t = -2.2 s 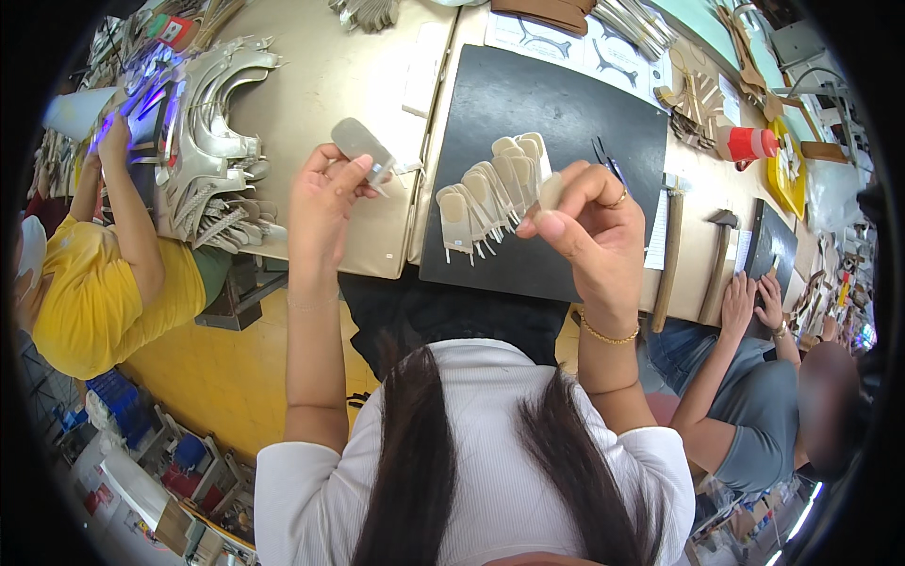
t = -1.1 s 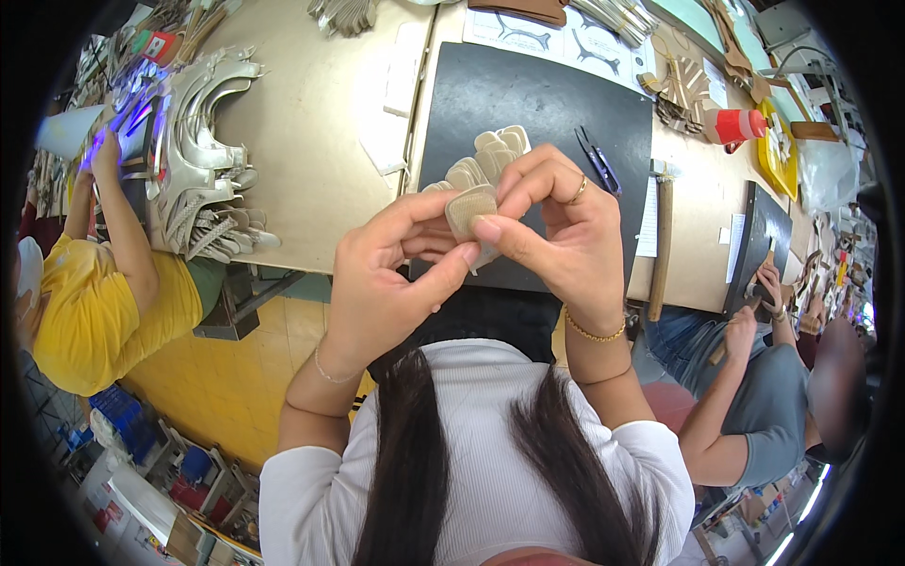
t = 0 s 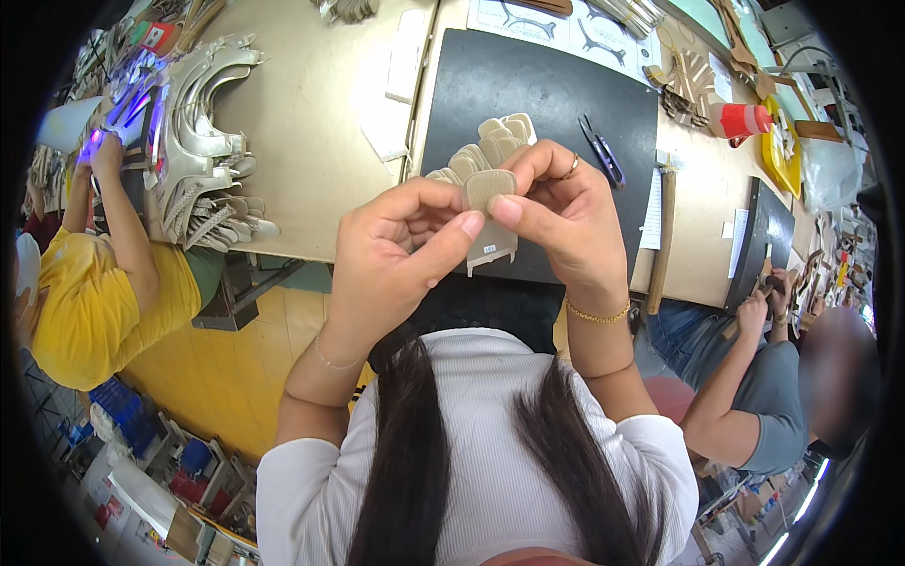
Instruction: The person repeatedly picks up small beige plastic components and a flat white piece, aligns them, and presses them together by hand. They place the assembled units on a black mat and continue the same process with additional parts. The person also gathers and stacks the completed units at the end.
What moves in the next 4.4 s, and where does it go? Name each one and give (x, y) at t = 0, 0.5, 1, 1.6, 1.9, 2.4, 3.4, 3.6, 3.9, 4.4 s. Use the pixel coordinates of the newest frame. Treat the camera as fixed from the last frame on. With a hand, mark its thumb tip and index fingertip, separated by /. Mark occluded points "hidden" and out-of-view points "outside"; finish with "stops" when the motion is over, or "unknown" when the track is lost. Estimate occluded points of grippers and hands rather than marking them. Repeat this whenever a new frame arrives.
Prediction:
beige pronged tab piece: (491, 224) (487, 218) (495, 194) (511, 160) (519, 143) (519, 143) (519, 143) hidden hidden hidden
small rounded beige pad: (489, 190) (484, 183) (491, 172) (507, 140) (515, 125) (515, 125) (515, 125) hidden hidden hidden
beige pronged tab piece: (385, 137) (385, 137) (385, 137) (385, 137) (385, 137) (385, 137) (385, 134) (395, 141) (437, 163) (462, 188)
small rounded beige pad: hidden hidden hidden hidden hidden hidden (523, 66) (500, 124) (478, 161) (460, 185)
left hand: (471, 219)/(472, 202) (470, 211)/(467, 203) (324, 211)/(314, 171) outside (203, 565)/outside (168, 507)/(63, 454) (394, 151)/(368, 117) (404, 155)/(389, 120) (447, 186)/(430, 132) (470, 228)/(455, 154)
right hand: (492, 207)/(511, 195) (485, 199)/(502, 189) (494, 182)/(515, 160) (459, 105)/(470, 71) outside outside (525, 68)/(514, 56) (513, 120)/(496, 101) (489, 161)/(488, 151) (468, 191)/(483, 184)

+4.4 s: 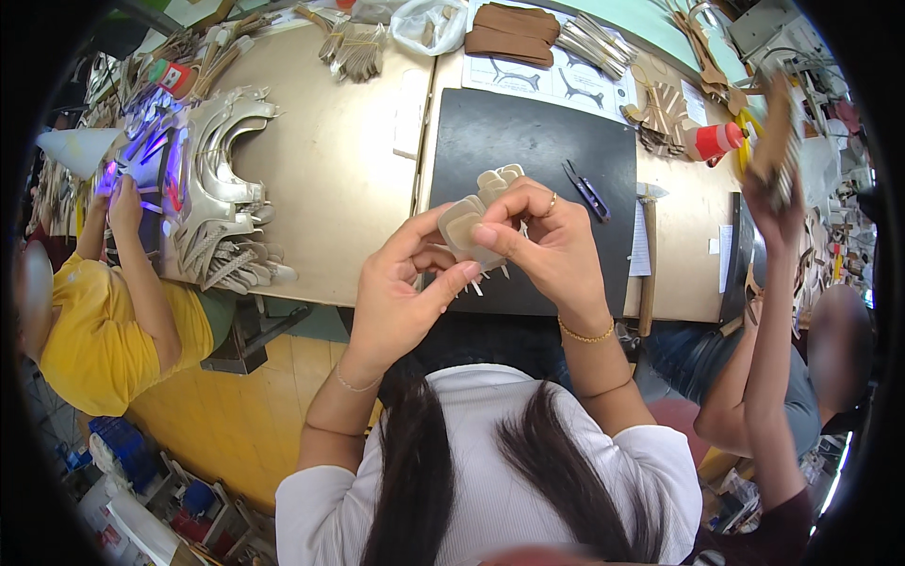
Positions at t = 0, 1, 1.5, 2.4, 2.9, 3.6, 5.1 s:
small rounded beige pad: (465, 231) (454, 222) (455, 220) (462, 228) (470, 222) (478, 221) (453, 197)
left hand: (476, 267)/(460, 205) (465, 255)/(458, 207) (446, 242)/(450, 217) (453, 244)/(455, 229) (465, 251)/(460, 240) (473, 250)/(466, 244) (439, 215)/(437, 189)
right hand: (472, 236)/(485, 229) (464, 229)/(484, 226) (466, 228)/(471, 205) (467, 235)/(473, 222) (473, 232)/(474, 218) (475, 228)/(478, 226) (465, 222)/(470, 207)

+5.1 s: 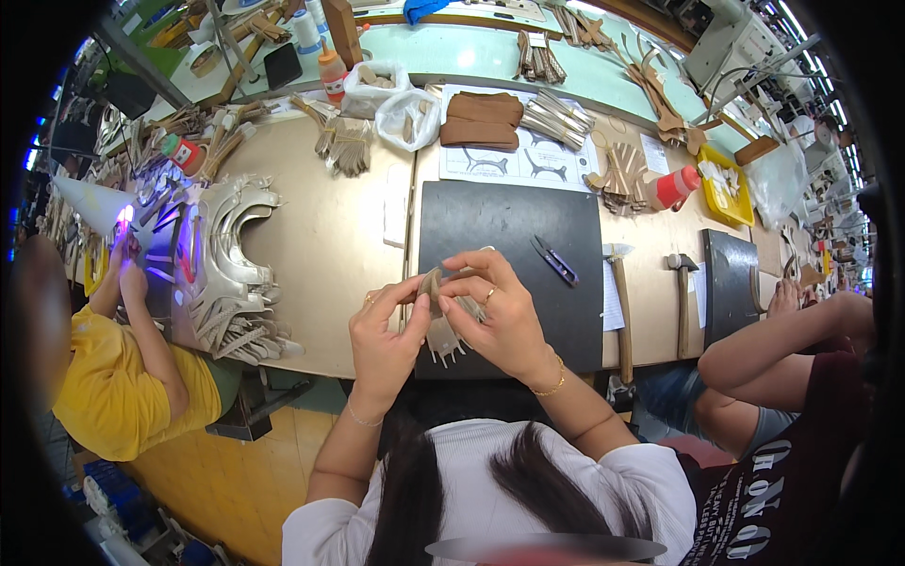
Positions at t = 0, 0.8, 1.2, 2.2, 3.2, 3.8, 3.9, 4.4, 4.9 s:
beige pronged tab piece: (437, 304) (428, 327) (435, 328) stops
small rounded beige pad: (430, 287) (415, 313) (429, 316) stops
beige pronged tab piece: (394, 224) (394, 224) (394, 224) (377, 269) (430, 274) (445, 291) (447, 291) (449, 295) (445, 301)
small rounded beige pad: hidden (508, 261) (505, 265) (498, 253) (453, 283) stops
left hand: (423, 299)/(420, 277) (414, 323)/(411, 307) (428, 333)/(416, 318) (370, 248)/(366, 242) (435, 287)/(426, 262) (452, 309)/(441, 269) (453, 311)/(442, 270) (455, 316)/(442, 275) (440, 299)/(446, 279)
right hand: (444, 304)/(447, 291) (517, 271)/(513, 270) (511, 275)/(510, 276) (505, 261)/(505, 262) (459, 293)/(469, 284) stops

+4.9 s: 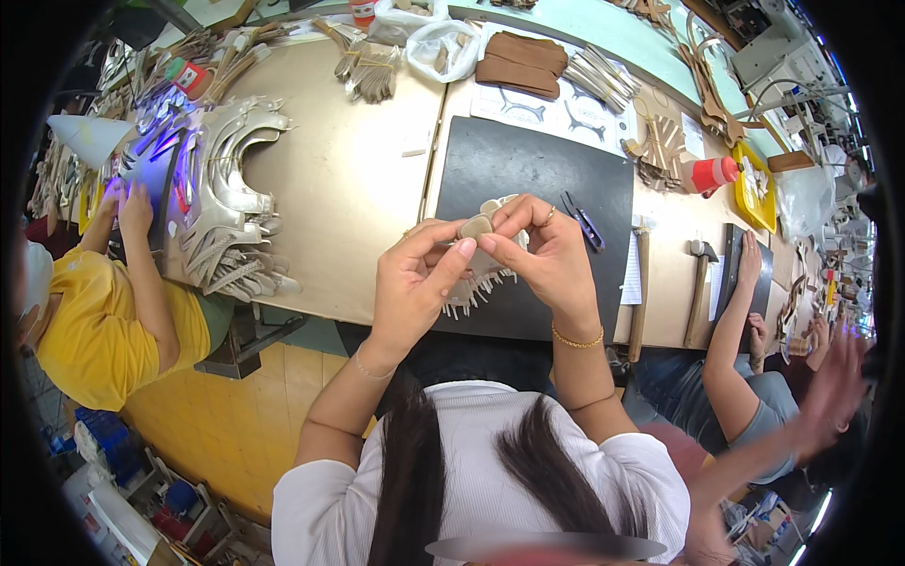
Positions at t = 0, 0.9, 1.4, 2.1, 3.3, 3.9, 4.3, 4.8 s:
beige pronged tab piece: (479, 248) (474, 258) (470, 258) (471, 264) hidden hidden hidden hidden
beige pronged tab piece: (417, 133) (417, 133) (417, 133) (417, 133) (388, 178) (416, 195) (452, 208) (472, 223)
small rounded beige pad: hidden hidden hidden hidden hidden (472, 123) (520, 194) (476, 220)
left hand: (465, 244)/(472, 223) (461, 234)/(467, 230) (457, 248)/(459, 244) (466, 262)/(465, 256) (401, 174)/(394, 163) (419, 202)/(413, 180) (451, 216)/(445, 188) (468, 243)/(462, 200)
right hand: (483, 241)/(500, 239) (473, 236)/(479, 226) (471, 240)/(475, 228) (474, 252)/(479, 244) (439, 77)/(439, 77) (470, 124)/(468, 102) (522, 192)/(524, 187) (485, 228)/(492, 221)

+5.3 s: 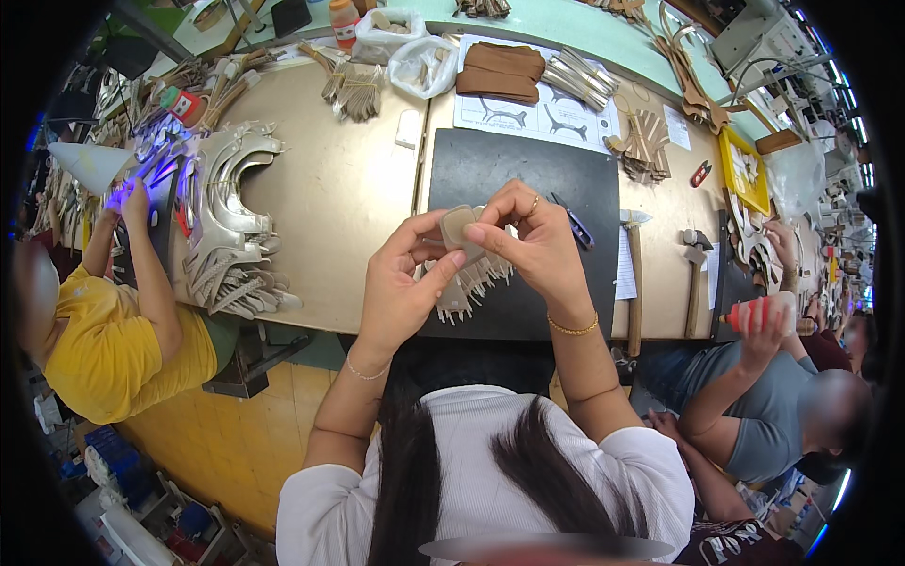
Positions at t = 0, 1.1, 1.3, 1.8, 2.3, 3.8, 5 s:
beige pronged tab piece: (462, 235) (464, 245) (463, 247) (466, 250) (457, 230) (463, 233) (439, 232)
small rounded beige pad: (460, 226) (456, 227) (456, 229) (461, 232) (450, 215) (450, 215) (429, 213)
left hand: (462, 256)/(451, 213) (451, 245)/(451, 219) (451, 245)/(451, 221) (454, 247)/(457, 233) (447, 230)/(444, 212) (448, 230)/(448, 207) (420, 214)/(425, 200)
right hand: (468, 233)/(483, 231) (465, 241)/(474, 229) (465, 242)/(475, 233) (464, 239)/(468, 230) (464, 225)/(477, 212) (463, 234)/(469, 226) (535, 232)/(530, 234)

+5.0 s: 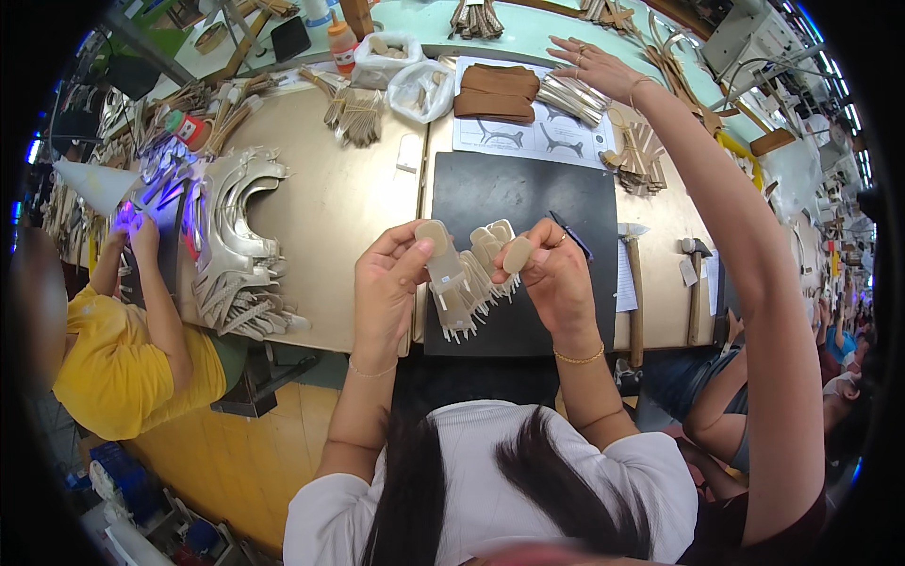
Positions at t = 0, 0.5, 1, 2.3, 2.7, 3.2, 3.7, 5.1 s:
beige pronged tab piece: (441, 256) (448, 264) (466, 274) (434, 295) (444, 297) (446, 300) (451, 304) hidden
small rounded beige pad: (431, 236) (443, 246) (462, 257) (429, 277) (437, 278) (439, 280) (445, 289) hidden
small rounded beige pad: (516, 255) (502, 232) hidden (453, 257) hidden hidden hidden hidden
beige pronged tab piece: (410, 153) (410, 153) (410, 153) (410, 153) (410, 153) (410, 153) (410, 153) (384, 154)
left hand: (423, 238)/(427, 224) (444, 253)/(432, 223) (456, 273)/(452, 258) (426, 291)/(430, 288) (434, 295)/(436, 289) (438, 296)/(438, 290) (432, 319)/(416, 286) (380, 149)/(368, 149)
right hand: (534, 252)/(529, 254) (512, 239)/(504, 237) (474, 254)/(473, 249) (455, 267)/(453, 257) (444, 280)/(445, 275) (445, 282)/(449, 279) (456, 306)/(463, 301) (512, 261)/(511, 246)

